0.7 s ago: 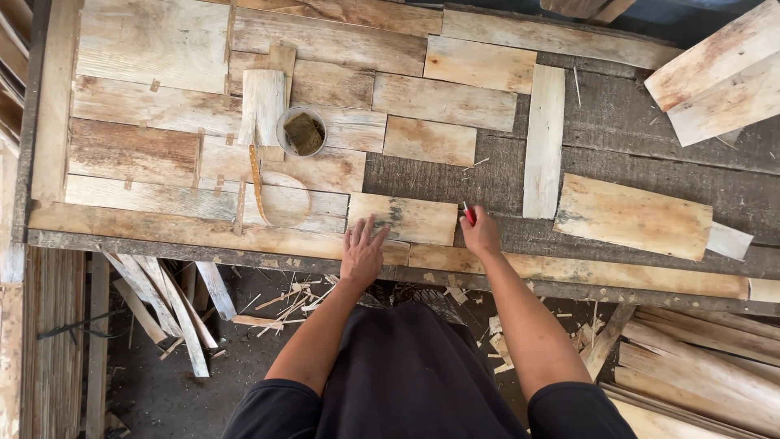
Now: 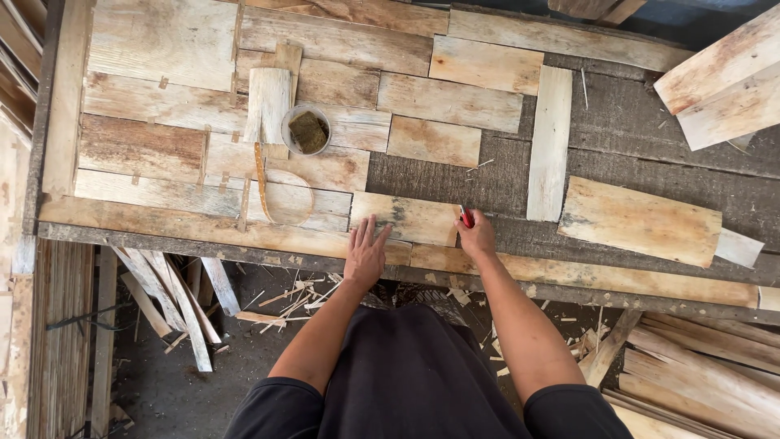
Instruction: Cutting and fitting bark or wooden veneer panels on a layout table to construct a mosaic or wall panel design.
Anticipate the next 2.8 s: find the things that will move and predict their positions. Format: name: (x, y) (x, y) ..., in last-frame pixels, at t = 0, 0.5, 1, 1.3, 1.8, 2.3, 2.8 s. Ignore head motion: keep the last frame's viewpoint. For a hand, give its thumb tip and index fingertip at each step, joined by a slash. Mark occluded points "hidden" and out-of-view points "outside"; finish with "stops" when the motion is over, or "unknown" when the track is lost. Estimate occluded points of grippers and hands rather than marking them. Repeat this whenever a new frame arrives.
pale veneer piece with dark stain: (405, 219) (407, 222) (412, 202) (395, 217) (380, 207) stops
red utility knife: (467, 219) (473, 235) (471, 245) (465, 234) (447, 213) (439, 215) (444, 237)
left hand: (379, 251)/(388, 223) (386, 248)/(377, 234) (394, 210)/(387, 187) (388, 201)/(398, 193) (414, 227)/(424, 203) stops
right hand: (454, 220)/(465, 216) (461, 218)/(462, 221) (463, 225)/(458, 228) (461, 225)/(458, 220) (444, 225)/(457, 202) (435, 226)/(449, 202) (440, 249)/(449, 223)

